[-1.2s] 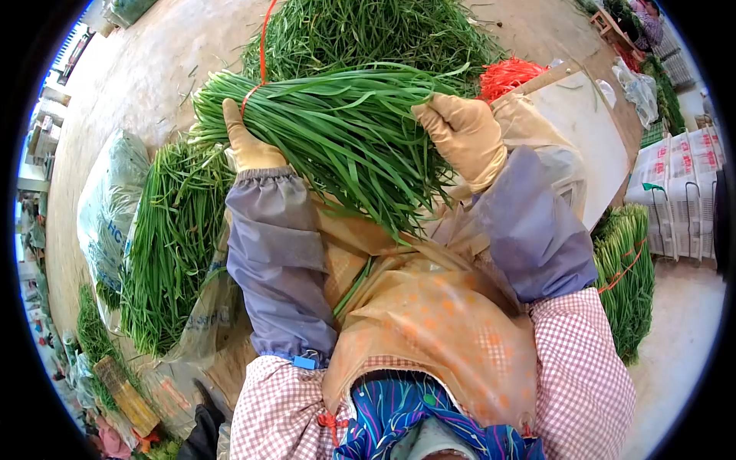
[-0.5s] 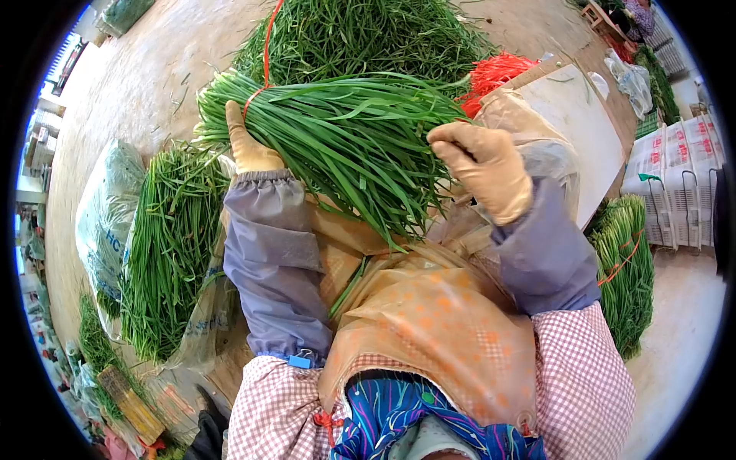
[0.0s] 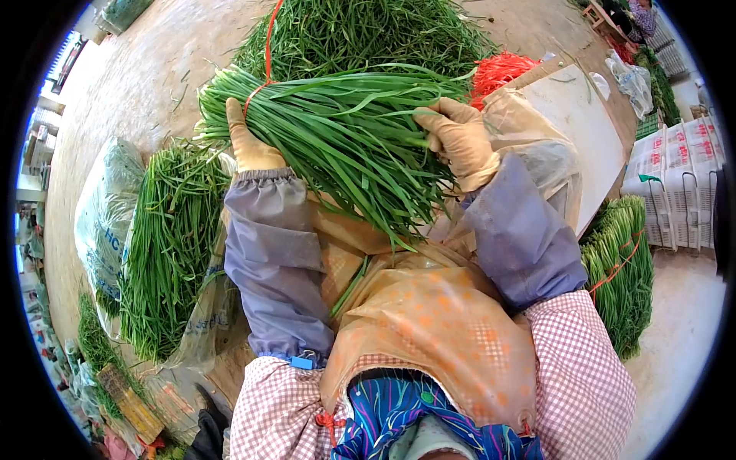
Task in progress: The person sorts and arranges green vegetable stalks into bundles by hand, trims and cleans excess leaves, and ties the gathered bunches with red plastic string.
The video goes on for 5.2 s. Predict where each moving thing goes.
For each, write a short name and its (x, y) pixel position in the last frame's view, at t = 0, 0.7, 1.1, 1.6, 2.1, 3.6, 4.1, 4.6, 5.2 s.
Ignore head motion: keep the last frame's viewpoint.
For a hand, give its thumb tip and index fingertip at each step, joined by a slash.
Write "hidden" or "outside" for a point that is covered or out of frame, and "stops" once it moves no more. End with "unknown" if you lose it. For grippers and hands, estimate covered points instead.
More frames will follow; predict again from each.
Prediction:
bundle of green chives tied with red string: (330, 130) (340, 133) (334, 135) (342, 133) (341, 132) (347, 133) (342, 129) (343, 127) (319, 154)
left hand: (227, 101)/(266, 89) (231, 96)/(273, 82) (233, 98)/(274, 85) (238, 99)/(270, 88) (238, 99)/(270, 88) (231, 96)/(278, 70) (225, 99)/(270, 71) (218, 102)/(257, 67) (193, 127)/(257, 62)
right hand: (413, 113)/(410, 120) (497, 131)/(487, 114) (428, 97)/(429, 107) (406, 190)/(417, 181) (444, 181)/(441, 166) (436, 237)/(456, 237) (438, 183)/(436, 149) (437, 297)/(434, 286) (527, 151)/(518, 135)

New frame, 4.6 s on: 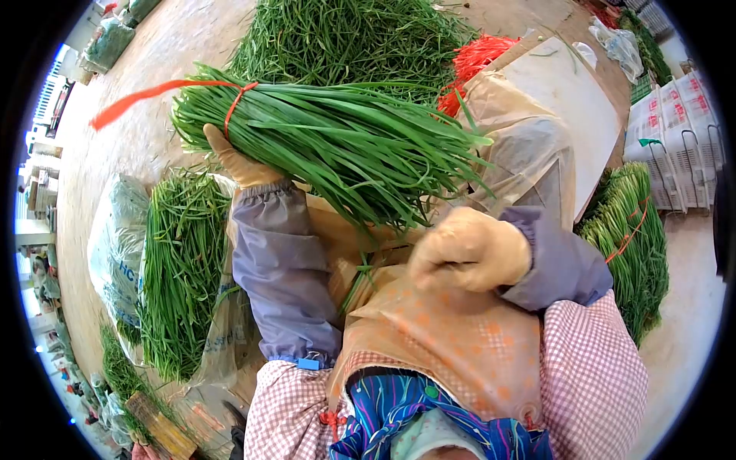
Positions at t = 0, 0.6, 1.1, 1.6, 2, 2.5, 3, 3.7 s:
bundle of green chives tied with red string: (322, 138) (301, 167) (296, 188) (290, 196) (288, 201) (287, 206) (283, 208) (313, 121)
left hand: (202, 133)/(233, 94) (181, 161)/(229, 91) (173, 184)/(218, 95) (197, 130)/(213, 99) (196, 131)/(209, 105) (195, 131)/(203, 107) (188, 136)/(194, 112) (185, 150)/(247, 84)
right hand: (421, 291)/(418, 281) (497, 132)/(485, 118) (442, 182)/(438, 191) (481, 139)/(476, 160) (421, 224)/(425, 211) (431, 209)/(422, 191) (483, 144)/(474, 151) (389, 142)/(381, 96)

